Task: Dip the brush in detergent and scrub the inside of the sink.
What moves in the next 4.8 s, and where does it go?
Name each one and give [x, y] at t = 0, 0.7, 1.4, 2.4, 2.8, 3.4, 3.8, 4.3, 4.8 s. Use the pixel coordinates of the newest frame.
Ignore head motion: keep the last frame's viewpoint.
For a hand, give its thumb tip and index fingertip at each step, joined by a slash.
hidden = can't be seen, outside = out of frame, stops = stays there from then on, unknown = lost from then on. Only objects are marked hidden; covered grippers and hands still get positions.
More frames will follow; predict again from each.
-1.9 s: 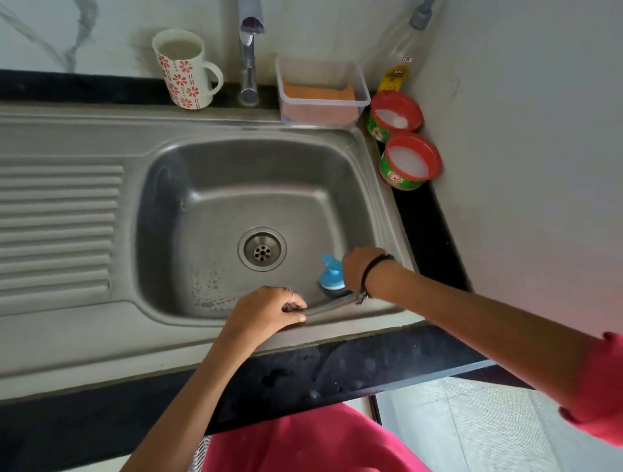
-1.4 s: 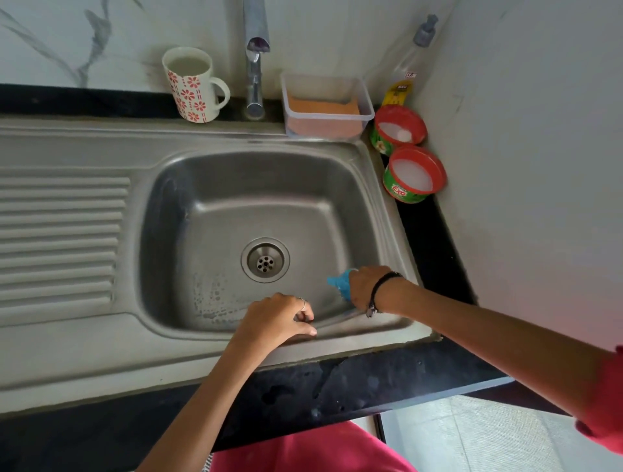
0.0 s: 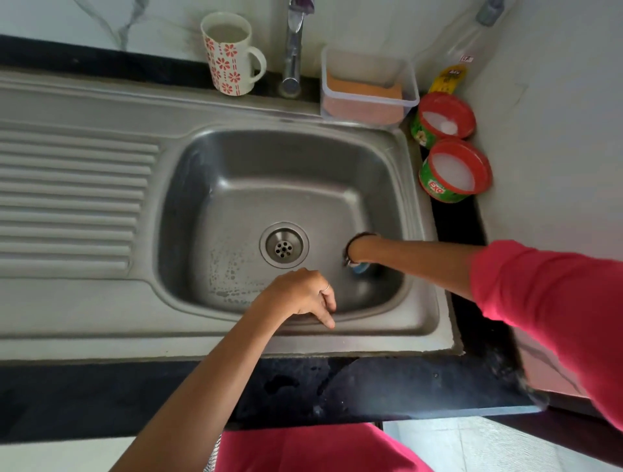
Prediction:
blue scrub brush: [360, 267] [381, 209] [450, 90] [388, 153] [364, 203] [363, 256] [357, 235] [352, 232] [347, 228]
left hand: [335, 327]/[334, 310] [331, 323]/[333, 310] [410, 139]/[414, 130] [368, 204]/[372, 199] [354, 321]/[348, 309] stops
right hand: [354, 258]/[356, 258] [387, 208]/[405, 217] [455, 93]/[448, 107] [389, 186]/[405, 178] [370, 201]/[369, 195] [367, 245]/[366, 237] [367, 224]/[365, 222] [358, 227]/[355, 226] [358, 226]/[357, 225]

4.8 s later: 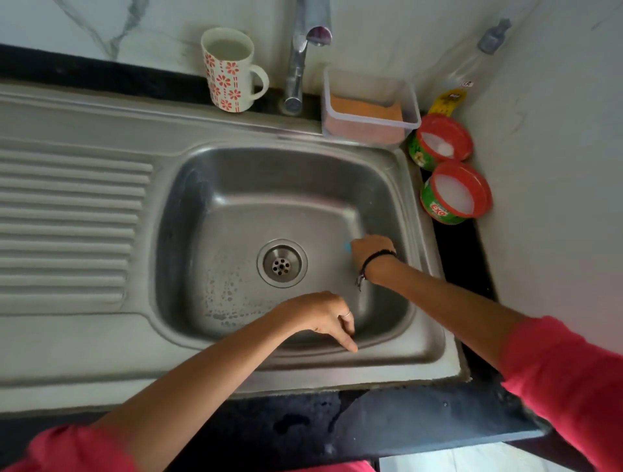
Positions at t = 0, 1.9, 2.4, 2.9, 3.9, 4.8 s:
blue scrub brush: [349, 248] [317, 185] [346, 197] [213, 199] [286, 164] [220, 193]
left hand: [358, 347]/[352, 333] [173, 186]/[188, 148] [176, 187]/[189, 148] [177, 185]/[190, 150] [174, 172]/[180, 153] [176, 172]/[184, 148]
right hand: [360, 247]/[358, 244] [295, 186]/[288, 197] [323, 199]/[327, 197] [220, 206]/[212, 206] [286, 172]/[277, 178] [227, 199]/[220, 198]

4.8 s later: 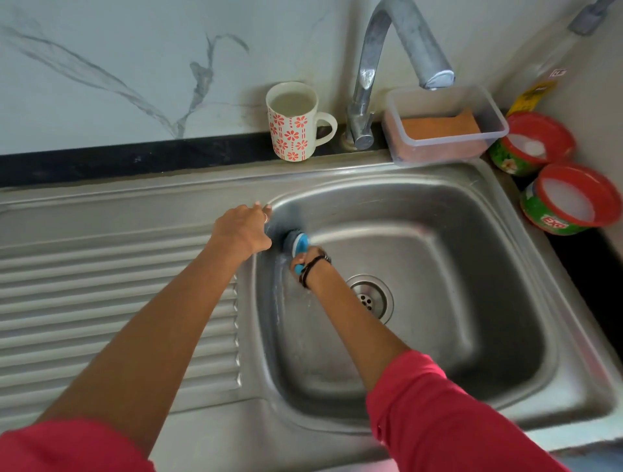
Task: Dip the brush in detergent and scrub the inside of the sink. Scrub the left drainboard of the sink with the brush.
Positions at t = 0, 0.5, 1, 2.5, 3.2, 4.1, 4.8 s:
blue scrub brush: [298, 244] [342, 228] [395, 220] [524, 141] [557, 129] [125, 206] outside
left hand: [260, 236]/[259, 209] [260, 229]/[259, 208] [267, 230]/[266, 200] [500, 179]/[514, 141] [464, 204]/[478, 163] [64, 283]/[34, 251] [38, 282]/[16, 256]
right hand: [305, 249]/[300, 251] [339, 238]/[337, 234] [394, 224]/[390, 223] [536, 132]/[543, 133] [561, 154]/[562, 156] [135, 205]/[152, 206] outside/[26, 212]

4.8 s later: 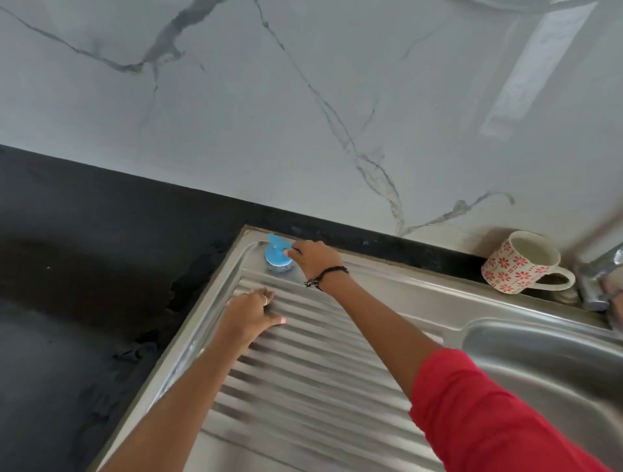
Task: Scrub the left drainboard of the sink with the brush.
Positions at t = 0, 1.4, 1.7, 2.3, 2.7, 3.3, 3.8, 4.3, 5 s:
blue scrub brush: [278, 253] [248, 234] [278, 243] [259, 239] [336, 263] [286, 250] [462, 299] [362, 269] [374, 271]
left hand: [286, 314]/[270, 285] [286, 315]/[269, 286] [286, 313]/[270, 292] [286, 316]/[270, 293] [285, 314]/[270, 286] [286, 314]/[271, 289] [372, 360]/[358, 308] [388, 391]/[367, 327] [388, 393]/[367, 328]
right hand: [290, 248]/[296, 258] [257, 227]/[267, 231] [285, 239]/[291, 239] [265, 237]/[273, 238] [340, 257]/[351, 263] [295, 243]/[304, 247] [479, 299]/[484, 314] [372, 272]/[379, 272] [385, 278]/[394, 274]

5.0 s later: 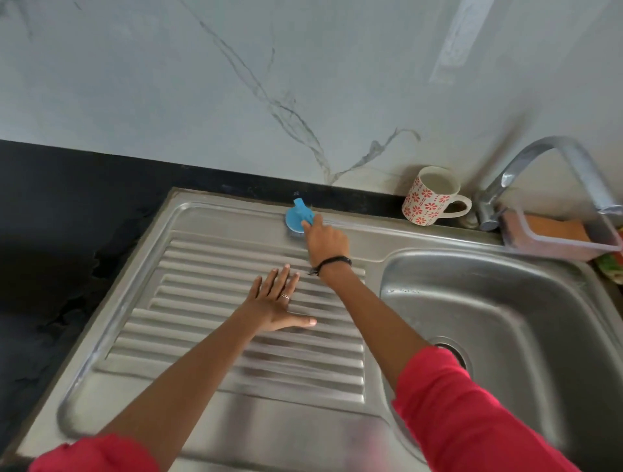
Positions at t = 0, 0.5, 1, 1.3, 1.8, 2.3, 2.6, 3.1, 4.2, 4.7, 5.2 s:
blue scrub brush: [299, 217] [382, 232] [458, 243] [402, 239] [465, 246] [501, 264] [549, 298] [560, 298] [492, 254] [532, 257] [596, 269]
clear plastic container with orange sponge: [559, 231] [559, 231] [559, 231] [559, 231] [559, 231] [559, 231] [559, 231] [548, 227] [580, 201] [577, 204] [562, 220]
left hand: [314, 321]/[297, 270] [328, 319]/[307, 269] [376, 334]/[354, 278] [377, 334]/[358, 277] [377, 310]/[371, 288] [432, 292]/[435, 271] [517, 266]/[521, 231] [523, 239]/[510, 232] [543, 214]/[540, 209] [542, 218]/[534, 216] [536, 228]/[524, 225]
right hand: [307, 222]/[319, 218] [384, 242]/[399, 242] [466, 253]/[475, 259] [415, 253]/[419, 242] [478, 262]/[482, 254] [514, 277]/[521, 271] [561, 313]/[565, 315] [562, 315]/[561, 311] [498, 270]/[503, 259] [538, 273]/[547, 264] [598, 285]/[609, 286]

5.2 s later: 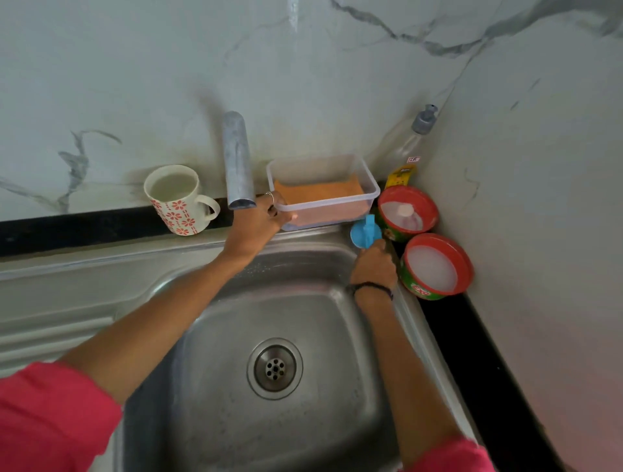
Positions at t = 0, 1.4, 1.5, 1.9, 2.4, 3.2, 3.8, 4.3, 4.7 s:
blue scrub brush: [366, 234] [421, 359] [418, 350] [438, 404] [444, 423] [467, 456] outside outside outside
left hand: [291, 211]/[283, 209] outside/[358, 433] outside/[360, 443] outside outside outside outside stops
right hand: [367, 251]/[381, 247] [427, 390]/[443, 371] [428, 382]/[442, 362] [448, 440]/[462, 419] [459, 466]/[469, 441] outside/[485, 462] outside outside outside

